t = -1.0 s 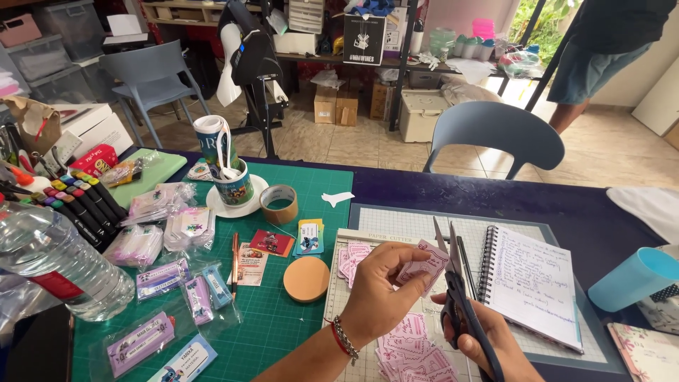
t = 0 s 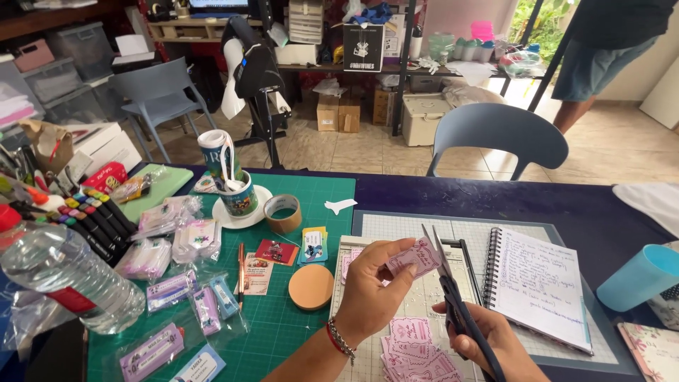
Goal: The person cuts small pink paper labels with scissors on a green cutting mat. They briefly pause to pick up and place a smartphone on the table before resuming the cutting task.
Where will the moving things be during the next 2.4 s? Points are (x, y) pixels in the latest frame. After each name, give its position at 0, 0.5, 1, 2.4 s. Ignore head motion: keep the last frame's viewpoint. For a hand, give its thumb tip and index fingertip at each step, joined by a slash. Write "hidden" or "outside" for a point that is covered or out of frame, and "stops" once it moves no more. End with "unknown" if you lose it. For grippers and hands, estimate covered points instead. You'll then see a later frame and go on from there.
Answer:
pink paper label: (415, 260) (422, 274) (422, 275) (404, 262)
left hand: (414, 268)/(416, 242) (423, 278)/(425, 258) (424, 277)/(426, 259) (407, 259)/(393, 230)
right hand: (456, 332)/(432, 313) (463, 335)/(430, 304) (460, 331)/(431, 299) (453, 336)/(430, 314)

